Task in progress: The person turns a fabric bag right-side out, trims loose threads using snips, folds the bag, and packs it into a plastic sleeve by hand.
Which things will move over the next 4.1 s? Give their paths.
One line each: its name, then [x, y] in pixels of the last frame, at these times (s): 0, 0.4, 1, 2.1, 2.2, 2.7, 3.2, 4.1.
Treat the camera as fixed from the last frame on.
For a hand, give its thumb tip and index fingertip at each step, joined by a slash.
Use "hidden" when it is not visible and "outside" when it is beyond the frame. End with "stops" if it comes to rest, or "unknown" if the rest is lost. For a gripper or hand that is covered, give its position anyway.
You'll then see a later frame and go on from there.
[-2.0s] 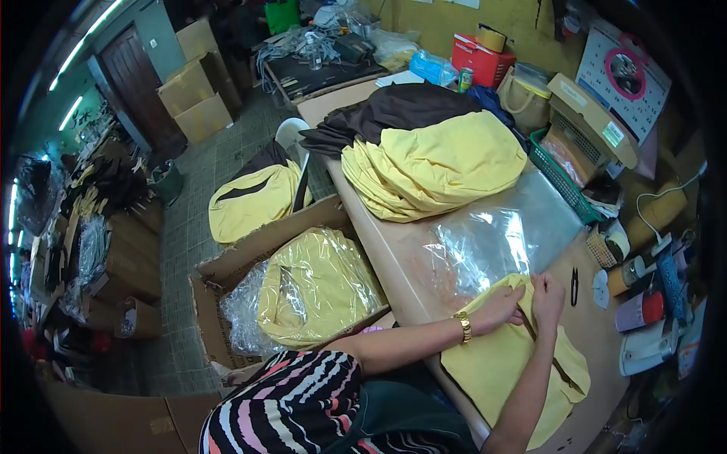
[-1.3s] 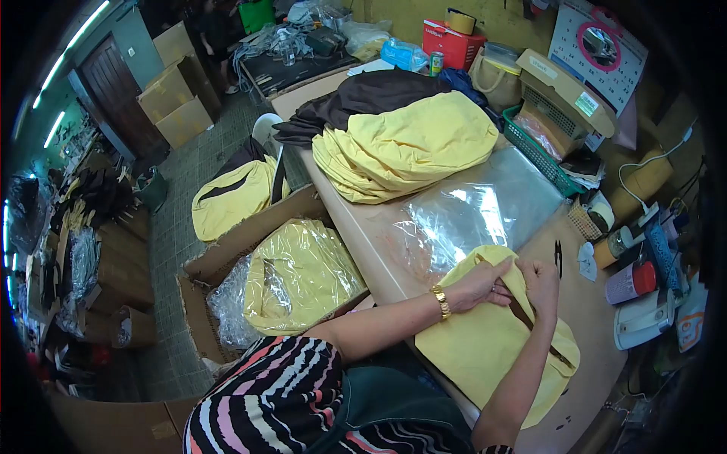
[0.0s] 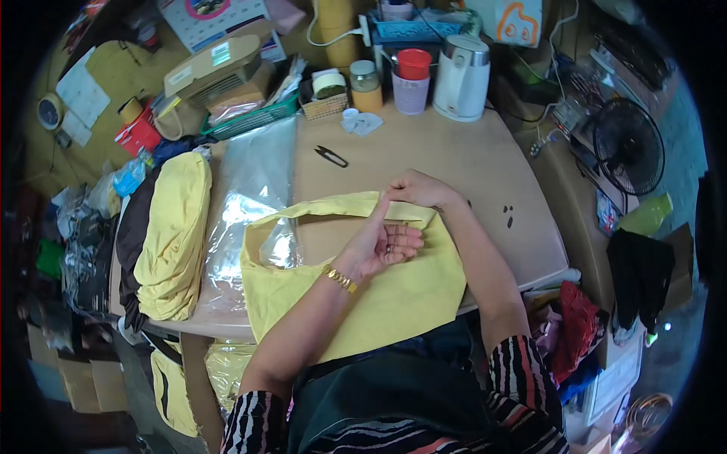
yellow fabric shoulder bag: [363, 289] [375, 276] [380, 258] [379, 259] [379, 261] [374, 255] [385, 249] [355, 258]
left hand: [378, 194]/[415, 236] [411, 199]/[420, 212] [361, 283]/[353, 241] [343, 292]/[337, 256] [363, 279]/[345, 241] [351, 279]/[316, 246] [241, 316]/[218, 305] [266, 252]/[237, 230]
right hand: [383, 196]/[392, 205] [393, 187]/[396, 193] [387, 258]/[393, 213] [415, 272]/[423, 228] [415, 276]/[422, 231] [416, 269]/[431, 227] [432, 253]/[440, 215] [242, 359]/[234, 352]

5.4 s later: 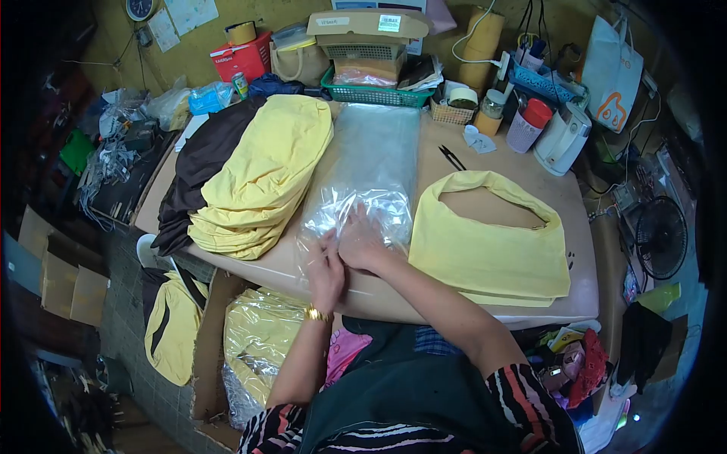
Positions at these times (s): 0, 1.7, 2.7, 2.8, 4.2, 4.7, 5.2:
clear plastic sleeve: [363, 199] [266, 319] [317, 300] [336, 303] [437, 306] [444, 313] [439, 308]
left hand: [335, 245]/[334, 240] [96, 441]/[98, 442] [340, 254]/[323, 225] [342, 276]/[330, 257] [392, 279]/[389, 262] [457, 270]/[453, 256] [442, 257]/[445, 253]
right hand: [341, 232]/[345, 204] [321, 234]/[328, 201] [390, 265]/[386, 266] [426, 258]/[419, 255] [521, 287]/[521, 269] [480, 283]/[489, 275] [477, 271]/[481, 272]

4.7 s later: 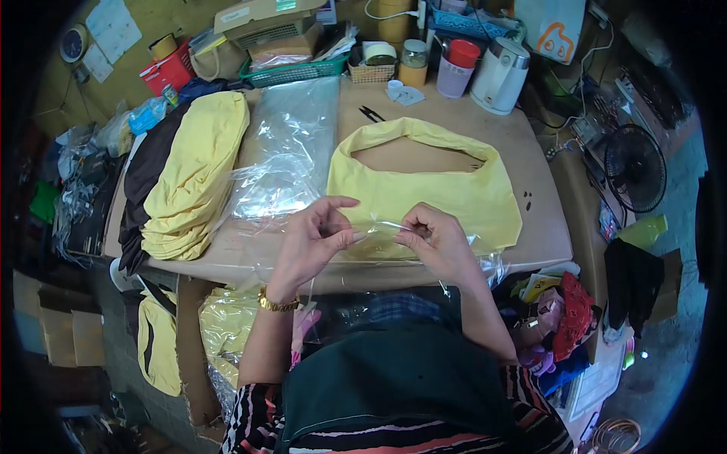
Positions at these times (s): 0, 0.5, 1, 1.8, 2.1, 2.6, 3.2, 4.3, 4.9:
clear plastic sleeve: [369, 278] [368, 272] [362, 278] [368, 276] [333, 271] [381, 274] [308, 285] [361, 225] [354, 227]
left hand: [359, 230]/[356, 216] [350, 219]/[356, 214] [356, 223]/[355, 208] [373, 253]/[368, 255] [307, 198]/[315, 215] [305, 243]/[317, 241] outside/[100, 450] [294, 200]/[306, 191] [262, 159]/[276, 160]
right hand: [395, 239]/[404, 229] [395, 227]/[401, 227] [393, 235]/[400, 227] [404, 213]/[402, 218] [370, 304]/[380, 297] [482, 260]/[477, 258] [422, 326]/[403, 315] [489, 166]/[475, 181] [437, 241]/[439, 246]

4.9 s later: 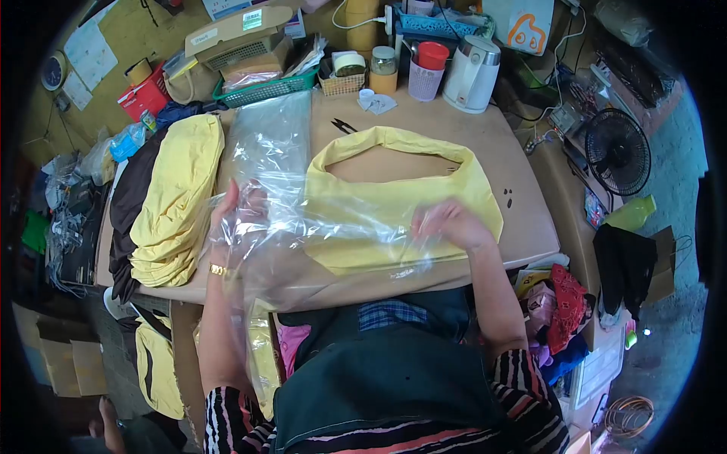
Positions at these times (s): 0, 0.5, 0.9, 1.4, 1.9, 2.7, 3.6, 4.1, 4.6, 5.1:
clear plastic sleeve: [329, 244] [358, 259] [362, 269] [349, 267] [334, 254] [378, 267] [377, 250] [405, 243] [389, 133] [390, 144]
left hand: [235, 185]/[248, 184] [294, 205]/[303, 209] [302, 194]/[314, 207] [253, 172]/[269, 194] [260, 189]/[268, 197] [283, 255]/[297, 243] [239, 201]/[268, 214] [287, 262]/[294, 248] [379, 243]/[364, 231] [372, 226]/[344, 205]
right hand: [415, 250]/[418, 255] [469, 213]/[456, 220] [460, 254]/[448, 260] [446, 297]/[431, 289] [445, 286]/[432, 279] [507, 209]/[479, 221] [473, 234]/[460, 233] [520, 251]/[493, 214] [403, 240]/[404, 204] [436, 244]/[451, 209]

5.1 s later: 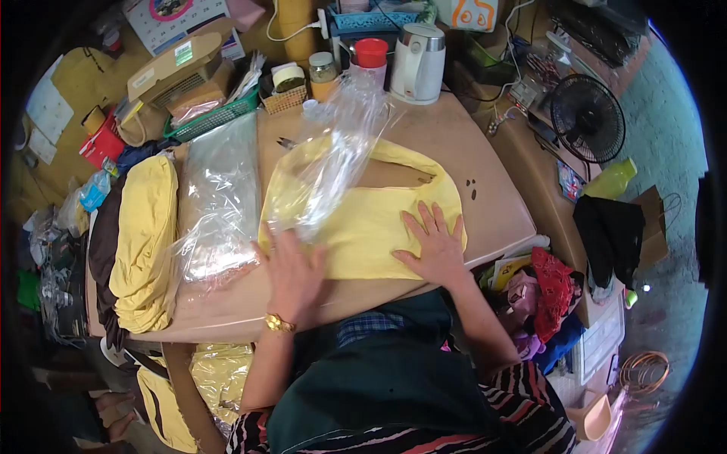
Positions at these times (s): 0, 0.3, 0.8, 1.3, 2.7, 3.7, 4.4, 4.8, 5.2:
yellow fabric shoulder bag: [363, 221] [351, 226] [393, 225] [381, 237] [292, 103] [381, 247] [357, 234] [415, 195] [399, 197]
clear plastic sleeve: [329, 159] [346, 168] [359, 177] [226, 245] [296, 126] [383, 248] [389, 263] [420, 229] [405, 235]
left hand: [324, 248]/[293, 231] [356, 253]/[324, 237] [392, 300]/[354, 259] [177, 291]/[196, 282] [292, 252]/[277, 232] [299, 374]/[331, 341] [489, 238]/[483, 237] [356, 246]/[345, 201] [346, 263]/[321, 237]
right hand: [396, 254]/[407, 215] [400, 295]/[398, 248] [396, 220]/[388, 215] [332, 230]/[321, 219] [345, 139]/[345, 123] [332, 244]/[322, 200] [308, 248]/[293, 207] [349, 179]/[359, 153] [318, 215]/[310, 188]

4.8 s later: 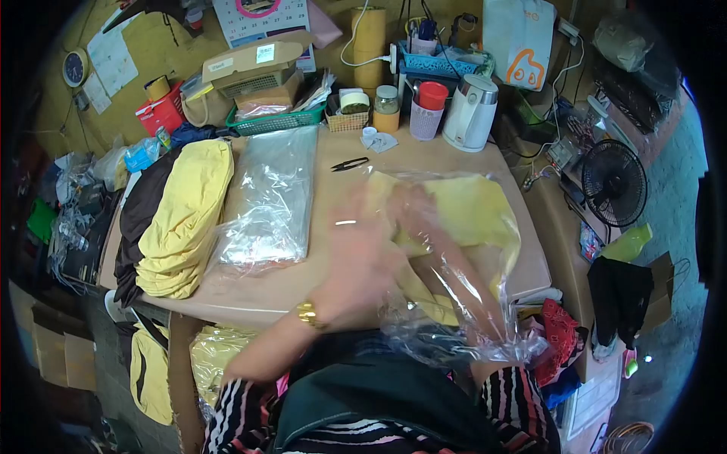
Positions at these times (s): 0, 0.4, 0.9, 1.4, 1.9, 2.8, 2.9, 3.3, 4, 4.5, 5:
yellow fabric shoulder bag: [449, 233] [434, 231] [434, 233] [426, 270] [414, 249] [401, 260] [393, 264] [333, 222] [309, 256] [314, 249] [317, 260]
clear plastic sleeve: [449, 263] [436, 264] [432, 262] [446, 281] [426, 264] [418, 275] [411, 276] [375, 217] [369, 244] [370, 239] [362, 251]
left hand: [405, 256]/[405, 216] [381, 277]/[361, 251] [374, 282]/[381, 275] [354, 305]/[360, 309] [343, 256]/[352, 264] [362, 255]/[344, 255] [349, 273]/[343, 276] [271, 229]/[270, 234] [273, 291]/[271, 298] [364, 289]/[350, 251] [338, 254]/[326, 224]
right hand: [395, 206]/[408, 185] [362, 231]/[359, 206] [365, 218]/[369, 192] [410, 249]/[417, 222] [396, 219]/[412, 189] [390, 285]/[395, 245] [399, 324]/[399, 282] [541, 200]/[476, 170] [490, 262]/[491, 264] [395, 260]/[392, 231] [445, 221]/[476, 215]

